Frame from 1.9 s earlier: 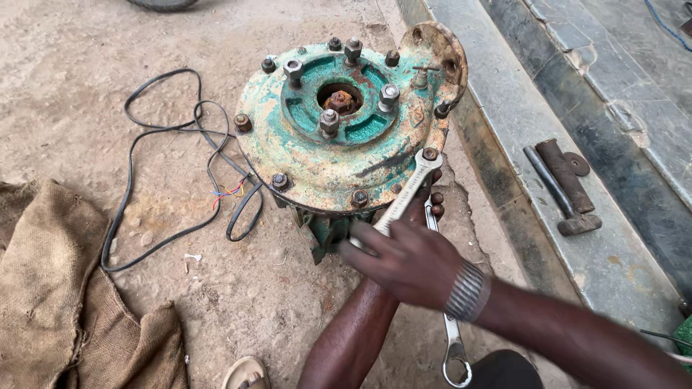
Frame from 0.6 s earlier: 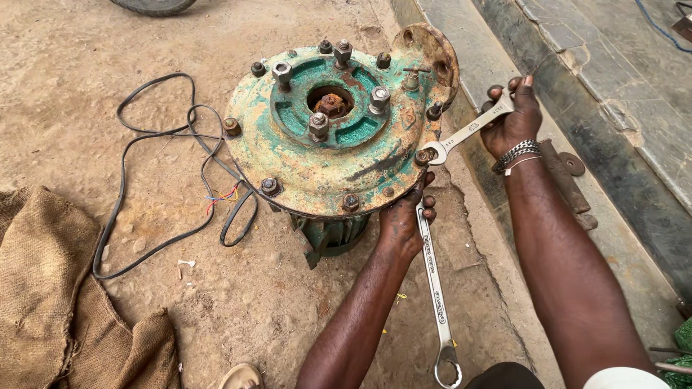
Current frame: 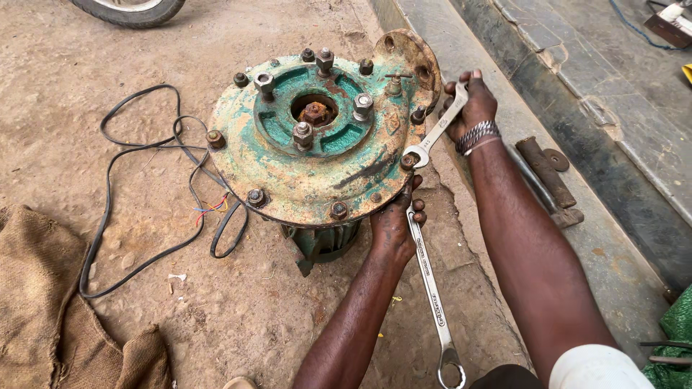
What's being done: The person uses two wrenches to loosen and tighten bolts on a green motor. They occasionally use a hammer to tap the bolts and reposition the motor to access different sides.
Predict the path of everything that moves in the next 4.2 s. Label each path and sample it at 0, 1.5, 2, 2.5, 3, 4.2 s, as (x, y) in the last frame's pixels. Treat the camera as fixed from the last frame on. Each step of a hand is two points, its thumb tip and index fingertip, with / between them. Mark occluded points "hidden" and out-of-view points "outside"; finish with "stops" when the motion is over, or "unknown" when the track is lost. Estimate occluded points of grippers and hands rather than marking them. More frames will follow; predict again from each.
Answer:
open-end wrench: (439, 128) (430, 127) (404, 226) (413, 104) (437, 216) (440, 222)
left hand: (408, 184)/(405, 174) (404, 184)/(400, 173) (399, 198)/(407, 187) (404, 186)/(399, 175) (400, 193)/(402, 187) (402, 198)/(400, 192)
right hand: (479, 69)/(462, 78) (440, 60)/(453, 71) (402, 282)/(391, 259) (409, 48)/(412, 50) (452, 266)/(454, 235) (453, 266)/(462, 230)

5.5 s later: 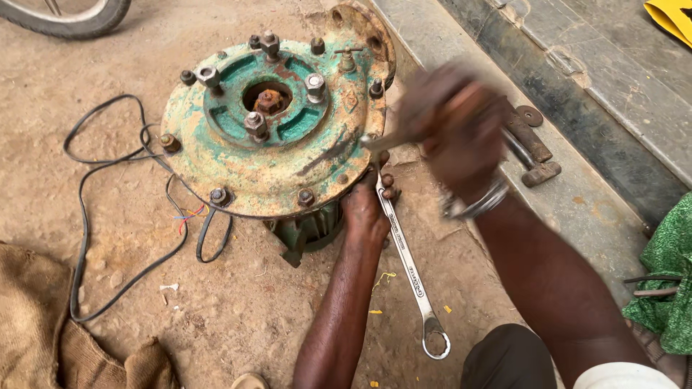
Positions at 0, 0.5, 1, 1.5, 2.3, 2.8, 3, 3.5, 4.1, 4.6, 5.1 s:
open-end wrench: (405, 134) (430, 131) (419, 172) (386, 220) (419, 115) (417, 124) (421, 129) (426, 162) (429, 250) (427, 224) (420, 231)
long ring wrench: (405, 257) (408, 255) (406, 258) (422, 331) (403, 259) (405, 258) (407, 257) (403, 261) (381, 238) (368, 198) (368, 202)
left hand: (370, 163)/(372, 154) (374, 162)/(372, 152) (372, 169)/(370, 158) (365, 181)/(376, 176) (372, 163)/(368, 151) (376, 161)/(370, 152) (376, 161)/(370, 152) (372, 164)/(369, 155) (361, 160)/(361, 153) (331, 115)/(332, 102) (334, 130)/(335, 107)
right hand: (479, 113)/(427, 136) (519, 110)/(497, 118) (494, 183)/(473, 200) (348, 303)/(366, 293) (468, 73)/(457, 71) (473, 83)/(464, 94) (490, 100)/(474, 112) (510, 163)/(489, 166) (489, 251)/(477, 248) (477, 234)/(466, 231) (468, 233)/(457, 229)

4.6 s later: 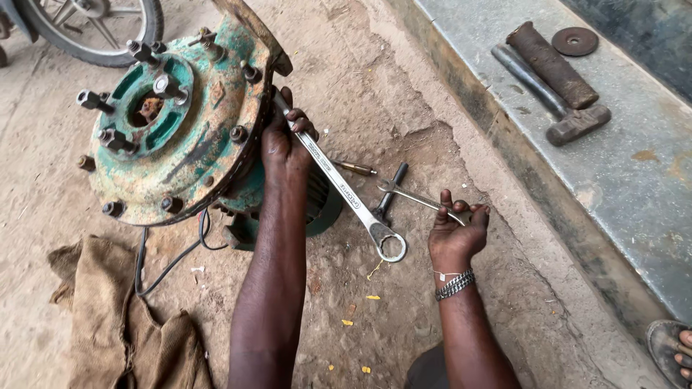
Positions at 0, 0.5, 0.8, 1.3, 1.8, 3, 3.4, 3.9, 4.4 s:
open-end wrench: (424, 201) (415, 211) (477, 217) (400, 62) (372, 58) (368, 59) (284, 114) (342, 74) (331, 87)
long ring wrench: (338, 180) (331, 186) (375, 183) (385, 194) (365, 192) (357, 192) (343, 173) (359, 183) (374, 186)
left hand: (275, 98)/(278, 84) (277, 115)/(279, 89) (307, 117)/(312, 95) (324, 124)/(334, 107) (310, 121)/(320, 103) (295, 114)/(310, 96) (298, 124)/(312, 106) (301, 111)/(312, 92) (299, 108)/(313, 89)
right hand: (490, 210)/(472, 207) (475, 210)/(459, 205) (561, 214)/(536, 211) (482, 5)/(447, 22) outside/(411, 16) (431, 26)/(432, 18) (301, 154)/(328, 130) (410, 69)/(413, 72) (385, 73)/(389, 85)

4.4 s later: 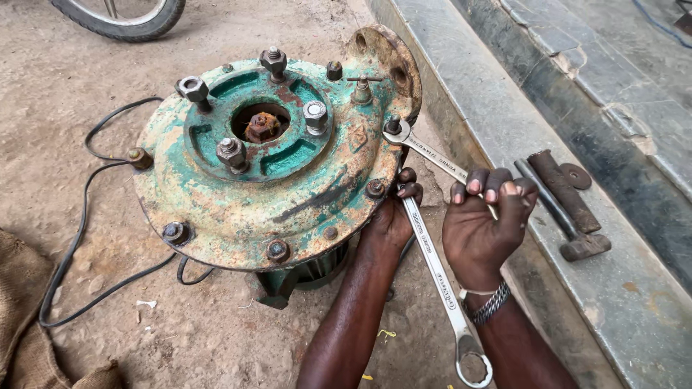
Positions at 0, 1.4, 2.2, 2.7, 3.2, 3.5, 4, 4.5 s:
open-end wrench: (443, 164) (441, 136) (452, 120) (451, 146) (450, 146) (440, 146) (435, 136) (448, 135)
long ring wrench: (436, 265) (429, 264) (435, 258) (438, 254) (436, 256) (422, 247) (435, 232) (469, 213)
left hand: (378, 167)/(391, 152) (385, 168)/(390, 172) (388, 164)/(397, 172) (394, 162)/(405, 166) (426, 205)/(408, 184) (449, 251)/(406, 221) (463, 235)/(423, 208) (492, 210)/(481, 194)
right hand: (512, 173)/(513, 184) (524, 124)/(504, 135) (533, 97)/(516, 110) (510, 147)/(506, 148) (473, 168)/(491, 159) (462, 167)/(478, 154) (456, 147)/(482, 163) (469, 149)/(491, 164)

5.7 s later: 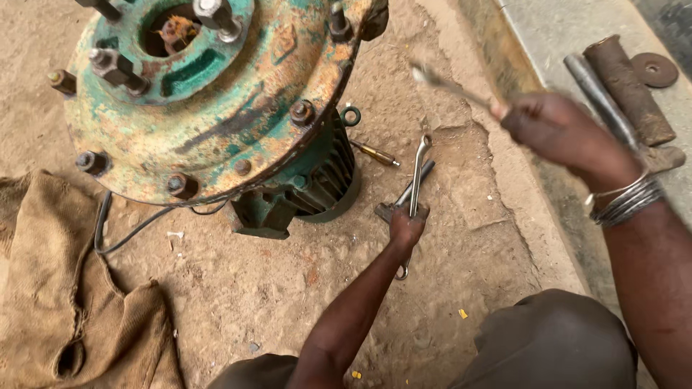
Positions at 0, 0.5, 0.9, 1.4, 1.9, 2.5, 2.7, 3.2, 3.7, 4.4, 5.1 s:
open-end wrench: (467, 95) (446, 212) stops
long ring wrench: (414, 203) (421, 270) (417, 257) stops
small metal-handled hammer: (402, 197) (402, 197) (399, 203) (411, 170) (290, 104) outside outside outside outside outside outside
left hand: (429, 207)/(423, 214) (429, 278)/(422, 269) (342, 228)/(327, 201) (124, 196)/(150, 179) (186, 169)/(190, 149) (209, 160)/(205, 153) (218, 160)/(211, 150) (238, 167)/(218, 156) (234, 167)/(208, 155) (210, 168)/(191, 148) (206, 164)/(194, 150)
right hand: (495, 120)/(523, 150) (451, 227)/(456, 219) (392, 207)/(382, 202) (415, 193)/(410, 185) (337, 134)/(324, 79) outside outside outside outside outside outside

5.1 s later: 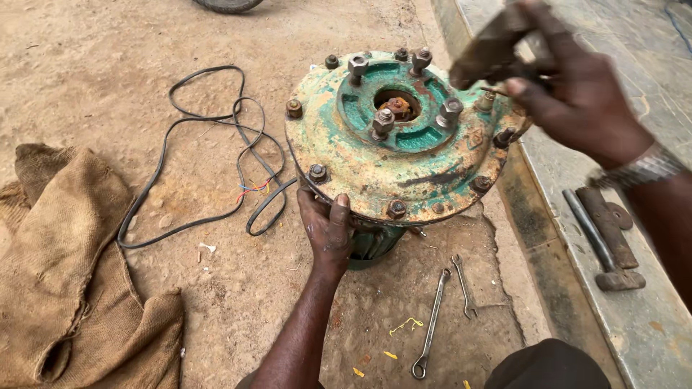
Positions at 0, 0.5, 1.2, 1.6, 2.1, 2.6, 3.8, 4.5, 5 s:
open-end wrench: (463, 286) (463, 286) (463, 286) (463, 286) (463, 286) (463, 286) (463, 286) (445, 271) (460, 265)
small metal-handled hammer: (517, 59) (489, 154) (387, 137) (338, 25) (333, 73) (386, 33) (523, 315) (489, 335) (489, 335)
left hand: (345, 196)/(324, 182) (347, 194)/(323, 176) (354, 189)/(333, 183) (355, 191)/(336, 182) (352, 194)/(332, 181) (351, 194)/(331, 179) (378, 275)/(374, 272) (411, 387)/(413, 369) (427, 349)/(419, 325)
right hand: (502, 89)/(519, 1) (483, 185)/(463, 117) (409, 163)/(390, 94) (353, 53)/(343, 9) (350, 89)/(321, 27) (396, 38)/outside (501, 311)/(500, 301) (445, 283)/(449, 269) (453, 259)/(456, 250)

